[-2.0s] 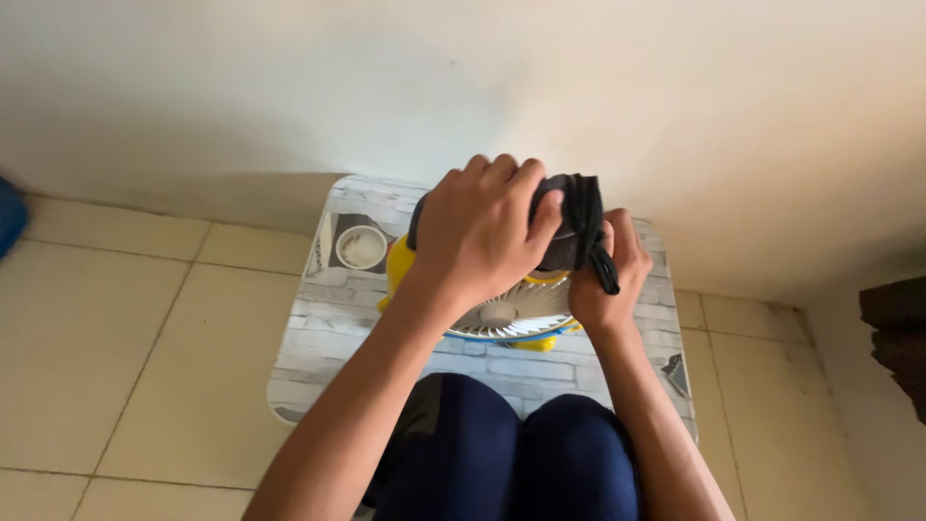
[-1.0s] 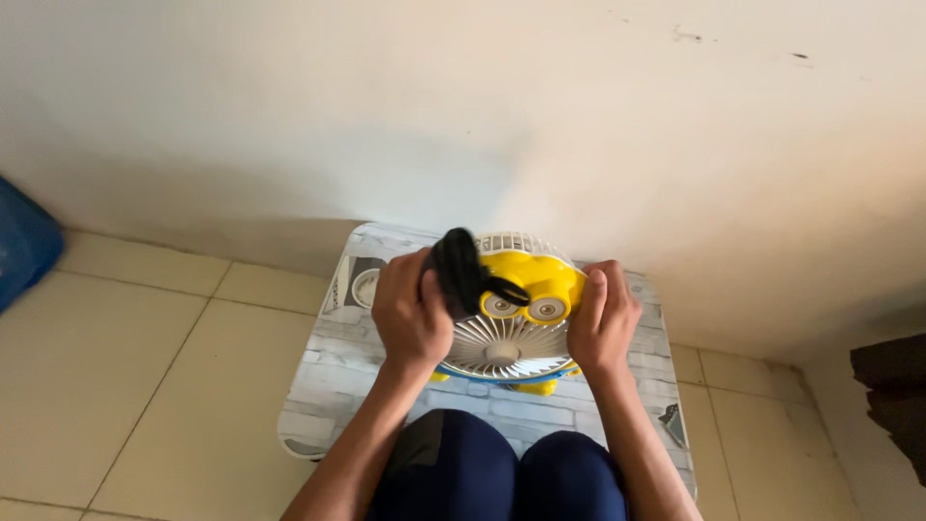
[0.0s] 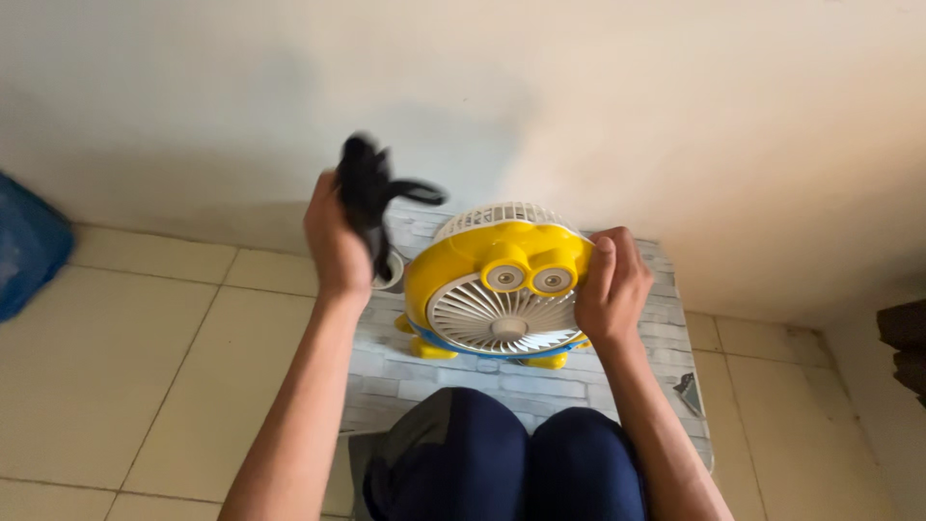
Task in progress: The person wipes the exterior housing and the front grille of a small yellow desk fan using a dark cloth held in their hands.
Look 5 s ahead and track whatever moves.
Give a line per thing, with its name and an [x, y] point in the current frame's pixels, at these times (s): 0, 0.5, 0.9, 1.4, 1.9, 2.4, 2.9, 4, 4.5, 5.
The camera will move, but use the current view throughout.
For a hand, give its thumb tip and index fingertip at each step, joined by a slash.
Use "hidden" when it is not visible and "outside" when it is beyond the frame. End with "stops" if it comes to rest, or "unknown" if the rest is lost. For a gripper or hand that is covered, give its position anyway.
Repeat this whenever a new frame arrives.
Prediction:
dark grey and yellow cloth: [368, 200] [568, 252] [544, 247] [474, 249] [405, 292] [421, 245] [531, 240] [444, 224] [520, 236] [405, 264]
left hand: [338, 179]/[366, 178] [572, 224]/[571, 210] [553, 237]/[545, 204] [450, 231]/[463, 211] [386, 288]/[399, 278] [436, 256]/[419, 232] [577, 274]/[569, 209] [446, 232]/[450, 206] [571, 271]/[560, 200] [410, 272]/[419, 242]
right hand: [608, 239]/[592, 249] [592, 251]/[600, 237] [615, 236]/[598, 246] [614, 239]/[596, 249] [614, 239]/[598, 249] [611, 242]/[595, 250] [603, 253]/[604, 248] [615, 236]/[597, 244] [606, 240]/[602, 249] [618, 240]/[599, 249]

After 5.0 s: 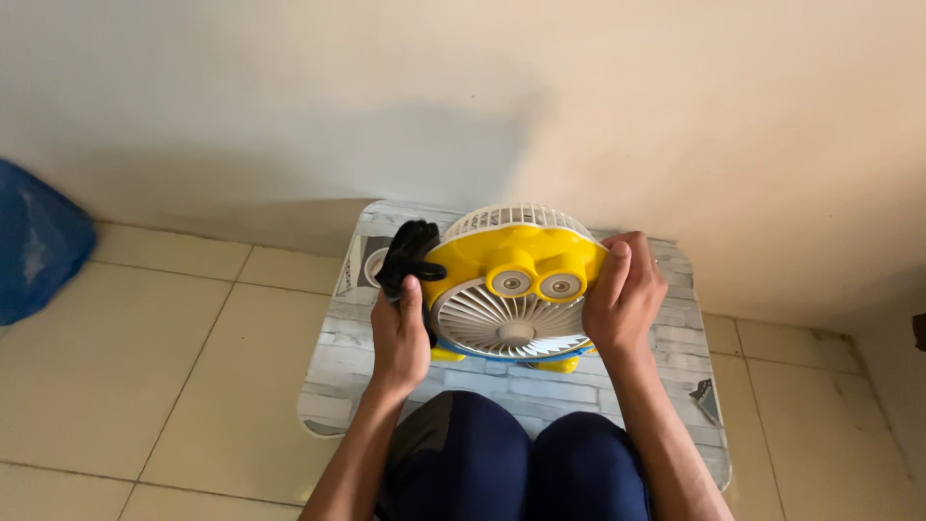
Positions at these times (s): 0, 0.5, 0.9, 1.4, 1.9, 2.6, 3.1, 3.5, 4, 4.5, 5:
dark grey and yellow cloth: [408, 268] [459, 217] [563, 244] [484, 221] [410, 245] [499, 232] [408, 256] [412, 246] [427, 221] [397, 226] [386, 233]
left hand: [412, 276]/[422, 245] [468, 219]/[476, 229] [631, 270]/[607, 212] [506, 222]/[497, 216] [413, 247]/[423, 237] [537, 237]/[515, 206] [411, 267]/[424, 241] [410, 250]/[432, 236] [397, 227]/[432, 200] [408, 248]/[405, 216] [384, 266]/[386, 220]
right hand: [623, 242]/[605, 250] [624, 242]/[605, 250] [587, 259]/[606, 222] [627, 241]/[608, 253] stops

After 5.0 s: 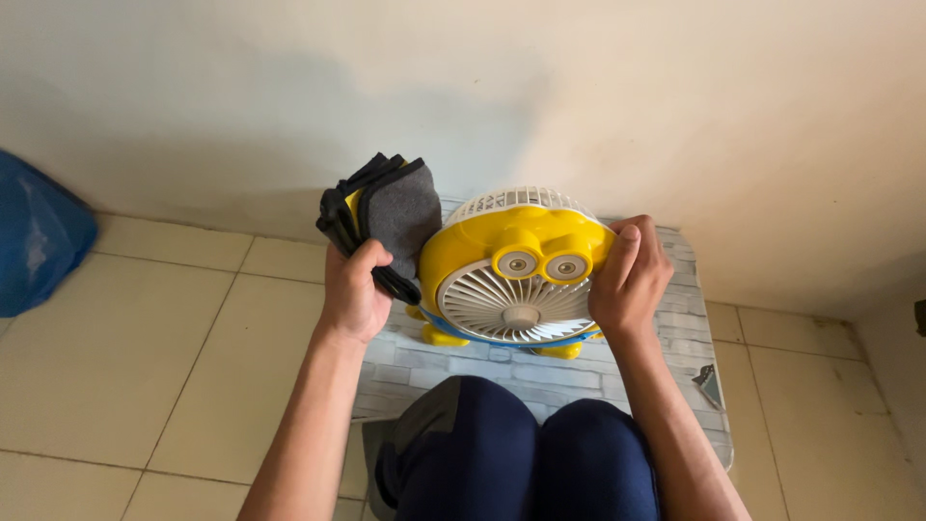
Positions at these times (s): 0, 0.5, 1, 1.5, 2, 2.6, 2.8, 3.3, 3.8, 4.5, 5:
dark grey and yellow cloth: [388, 220] [381, 195] [505, 229] [515, 222] [482, 222] [510, 229] [493, 235] [481, 229] [497, 193] [526, 232] [522, 246]
small yellow desk fan: [517, 271] [517, 270] [531, 280] [549, 277] [536, 277] [541, 272] [536, 268] [533, 267] [535, 271] [539, 279] [542, 282]
left hand: [386, 253]/[388, 207] [370, 207]/[379, 163] [505, 215]/[487, 154] [540, 205]/[558, 181] [614, 239]/[567, 190] [549, 233]/[533, 179] [517, 230]/[499, 187] [493, 203]/[480, 194] [562, 228]/[558, 212] [544, 240]/[568, 185] [547, 252]/[555, 197]

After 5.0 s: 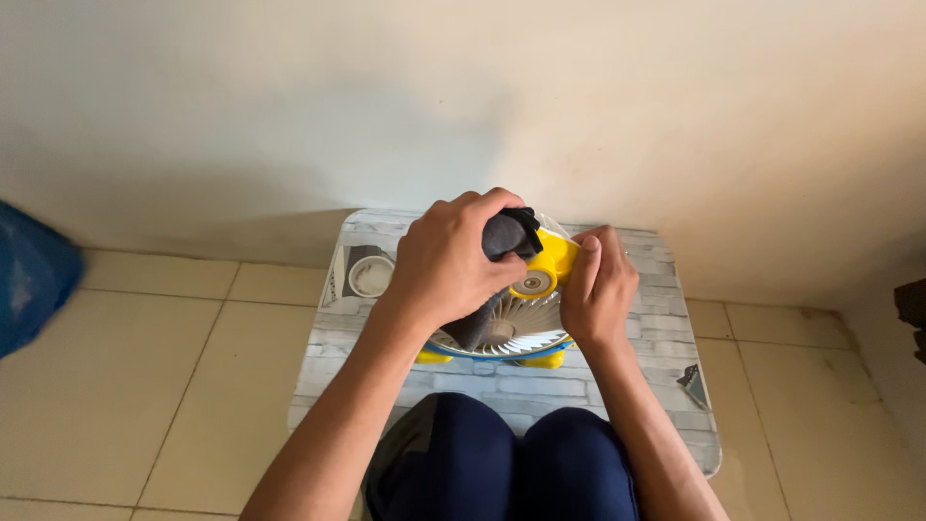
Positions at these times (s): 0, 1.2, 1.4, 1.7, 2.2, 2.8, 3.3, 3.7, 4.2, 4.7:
dark grey and yellow cloth: [489, 258] [505, 252] [510, 253] [512, 196] [542, 235] [544, 250] [562, 245] [583, 248] [561, 255] [568, 232]
small yellow desk fan: [509, 292] [490, 302] [482, 304] [482, 304] [482, 304] [483, 292] [490, 281] [490, 273] [484, 284] [491, 272]
left hand: [514, 262]/[518, 208] [553, 210]/[528, 191] [541, 186]/[520, 184] [492, 141]/[469, 84] [464, 225]/[424, 136] [504, 252]/[474, 184] [498, 244]/[474, 226] [492, 246]/[474, 227] [475, 226]/[476, 209] [490, 203]/[479, 198]
right hand: [595, 236]/[575, 247] [586, 238]/[573, 248] [579, 229]/[578, 236] [513, 286]/[522, 208] [562, 259]/[579, 188] [544, 276]/[526, 209] [588, 276]/[555, 217] [598, 265]/[567, 226] [580, 285]/[552, 223] [575, 272]/[566, 212]

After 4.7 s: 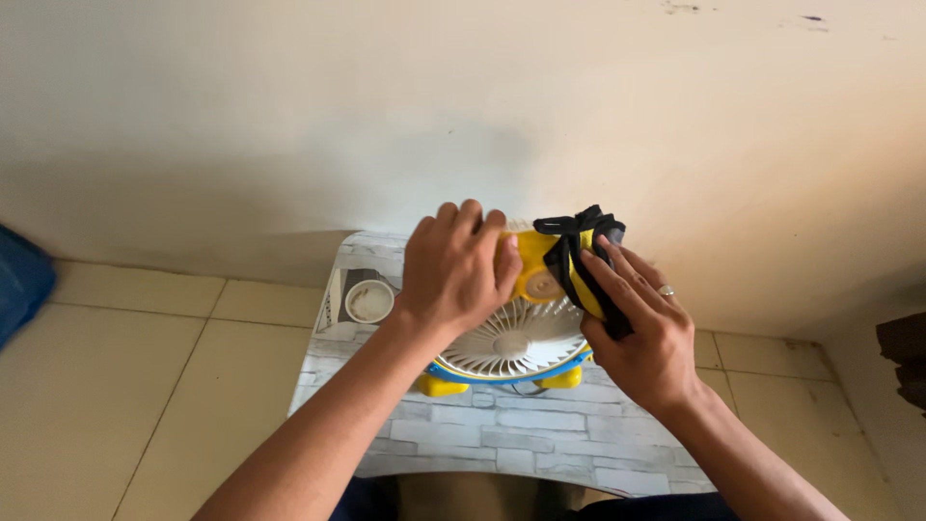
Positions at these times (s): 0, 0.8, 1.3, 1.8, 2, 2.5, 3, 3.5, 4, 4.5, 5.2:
dark grey and yellow cloth: [589, 271] [535, 326] [564, 318] [560, 325] [567, 329] [571, 329] [565, 345] [557, 351] [565, 344] [554, 366] [530, 373]
left hand: [509, 239]/[497, 232] [533, 263]/[490, 205] [539, 269]/[505, 220] [555, 265]/[536, 217] [563, 265]/[547, 217] [559, 262]/[557, 222] [550, 270]/[553, 225] [553, 281]/[560, 229] [555, 285]/[564, 232] [553, 285]/[564, 228] [556, 315]/[561, 222]
right hand: [594, 312]/[588, 251] [547, 356]/[526, 326] [574, 346]/[559, 310] [565, 353]/[552, 321] [573, 347]/[560, 318] [575, 342]/[569, 309] [568, 369]/[552, 325] [569, 375]/[544, 330] [566, 359]/[558, 320] [563, 391]/[542, 342] [543, 399]/[513, 362]

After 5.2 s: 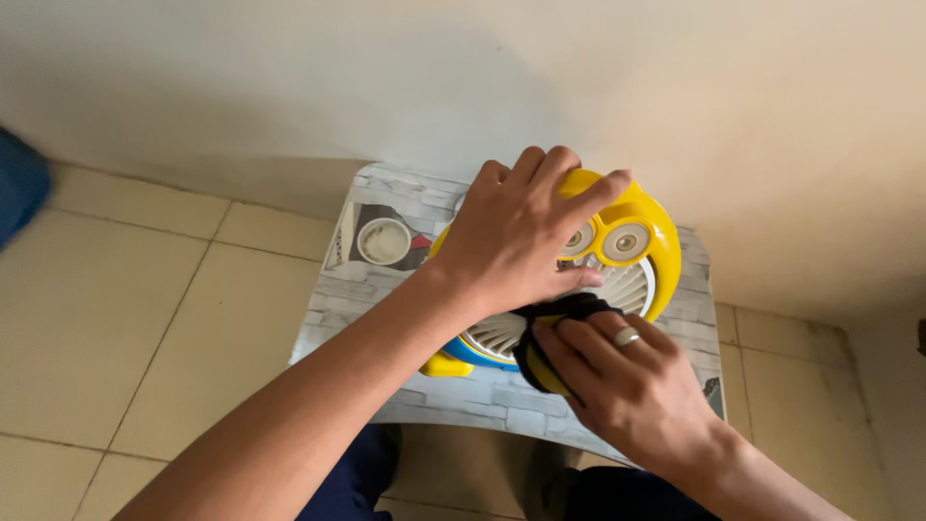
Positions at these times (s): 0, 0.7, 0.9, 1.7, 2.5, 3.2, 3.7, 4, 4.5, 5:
dark grey and yellow cloth: [558, 343] [639, 321] [675, 308] [626, 331] [610, 303] [619, 346] [650, 374] [642, 350] [632, 320] [588, 361]
small yellow desk fan: [556, 275] [547, 292] [545, 292] [519, 320] [520, 321] [520, 318] [525, 306] [532, 309] [547, 286] [547, 270]
left hand: [594, 283]/[622, 177] [611, 270]/[617, 184] [596, 206]/[586, 191] [565, 231]/[560, 229] [548, 226]/[545, 224] [540, 215]/[535, 231] [537, 211]/[527, 231] [599, 286]/[591, 255] [663, 244]/[628, 170] [670, 210]/[626, 158]
right hand: [567, 373]/[541, 329] [632, 345]/[623, 304] [675, 326]/[661, 269] [628, 356]/[625, 308] [615, 326]/[599, 262] [656, 376]/[622, 325] [696, 416]/[650, 365] [673, 386]/[641, 338] [647, 341]/[635, 312] [594, 372]/[577, 359]

